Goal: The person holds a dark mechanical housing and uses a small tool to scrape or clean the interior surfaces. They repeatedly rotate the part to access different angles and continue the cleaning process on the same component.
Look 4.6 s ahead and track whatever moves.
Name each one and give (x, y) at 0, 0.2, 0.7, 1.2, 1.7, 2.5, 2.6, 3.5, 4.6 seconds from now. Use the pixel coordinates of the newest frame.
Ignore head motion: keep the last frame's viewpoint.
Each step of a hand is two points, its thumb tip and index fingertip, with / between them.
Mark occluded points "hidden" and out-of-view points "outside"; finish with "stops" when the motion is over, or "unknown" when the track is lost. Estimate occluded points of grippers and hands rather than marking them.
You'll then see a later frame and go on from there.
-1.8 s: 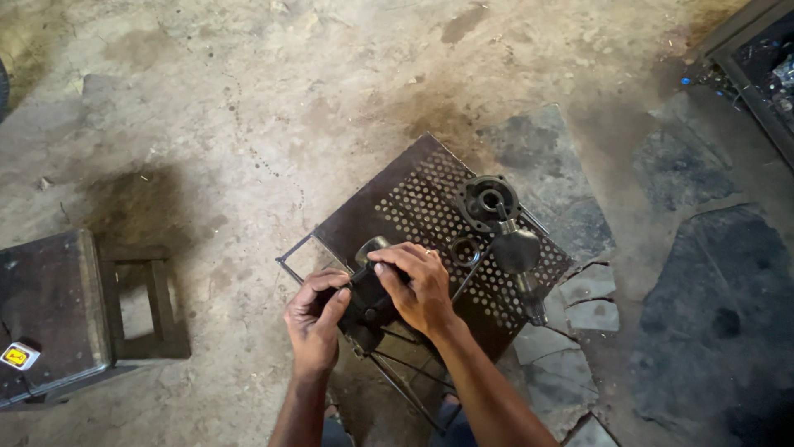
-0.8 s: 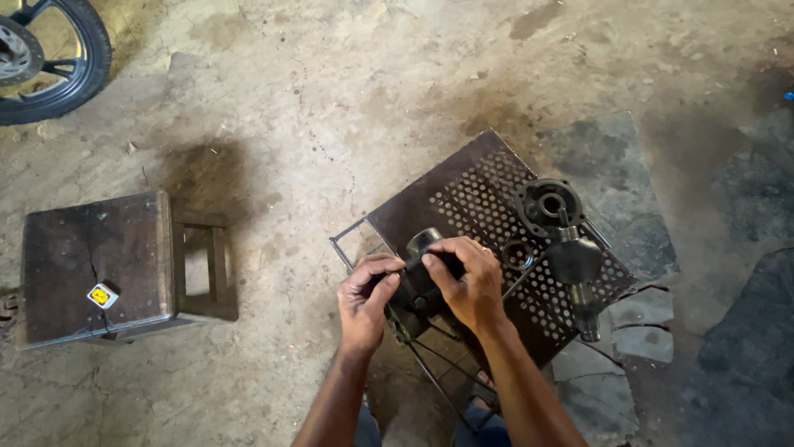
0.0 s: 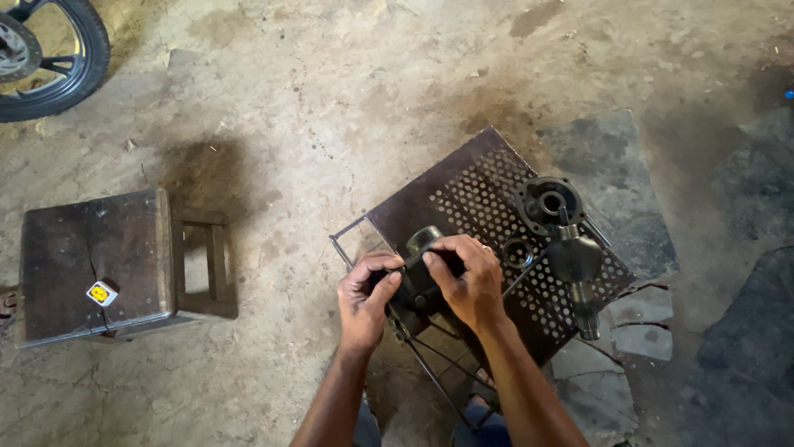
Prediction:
right hand: (430, 254)/(434, 247) (435, 254)/(432, 239) (434, 254)/(432, 241) (431, 253)/(433, 246) (430, 255)/(434, 241) (431, 254)/(431, 241) (433, 255)/(428, 244) (434, 251)/(434, 243) (452, 251)/(449, 247)

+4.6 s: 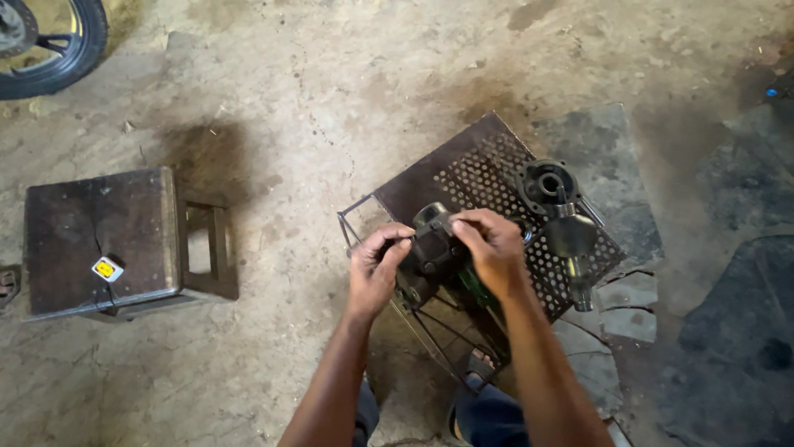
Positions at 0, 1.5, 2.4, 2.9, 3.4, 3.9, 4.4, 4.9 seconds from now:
left hand: (405, 243)/(408, 237) (429, 277)/(428, 264) (428, 277)/(425, 264) (429, 278)/(423, 262) (424, 278)/(428, 261) (425, 279)/(425, 263) (424, 282)/(424, 269) (419, 281)/(419, 265)
right hand: (456, 226)/(452, 223) (452, 261)/(454, 245) (456, 263)/(453, 249) (454, 262)/(456, 249) stops

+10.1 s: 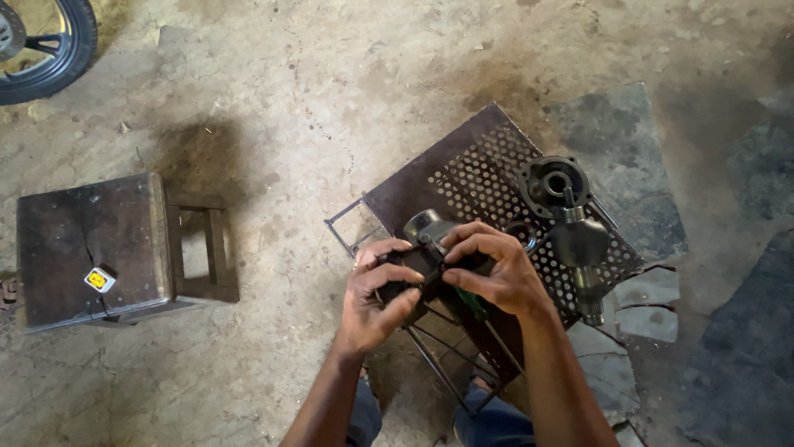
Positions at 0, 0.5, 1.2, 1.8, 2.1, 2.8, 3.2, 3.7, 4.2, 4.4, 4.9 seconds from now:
left hand: (414, 296)/(415, 281) (419, 297)/(416, 280) (420, 297)/(415, 284) (415, 295)/(413, 285) (419, 297)/(415, 287) (416, 296)/(412, 284) (416, 295)/(413, 283) (416, 295)/(414, 283) (416, 297)/(416, 285) (398, 270)/(390, 251) (395, 267)/(395, 255)
right hand: (449, 278)/(450, 262) (448, 279)/(451, 263) (450, 278)/(447, 264) (447, 278)/(446, 263) (450, 276)/(444, 263) (447, 275)/(445, 264) (447, 275)/(446, 260) (445, 274)/(445, 264) (446, 269)/(449, 261) (438, 250)/(440, 236) (429, 244)/(428, 233)

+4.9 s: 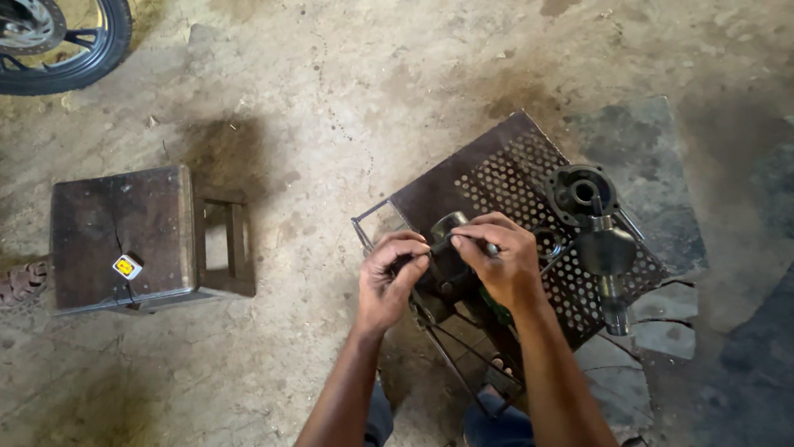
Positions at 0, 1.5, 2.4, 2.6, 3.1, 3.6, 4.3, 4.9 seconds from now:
green-handled screwdriver: (502, 313) (536, 255) (556, 266) (560, 267) (567, 281) stops
left hand: (423, 261)/(423, 250) (447, 314)/(405, 235) (447, 315)/(407, 234) (443, 311)/(417, 240) (412, 256)/(424, 245) stops
right hand: (458, 240)/(458, 229) (516, 269)/(534, 275) (539, 279)/(566, 247) (538, 273)/(567, 246) (463, 267)/(474, 259) (469, 273)/(481, 263) (468, 281)/(479, 262) (471, 280)/(473, 265)

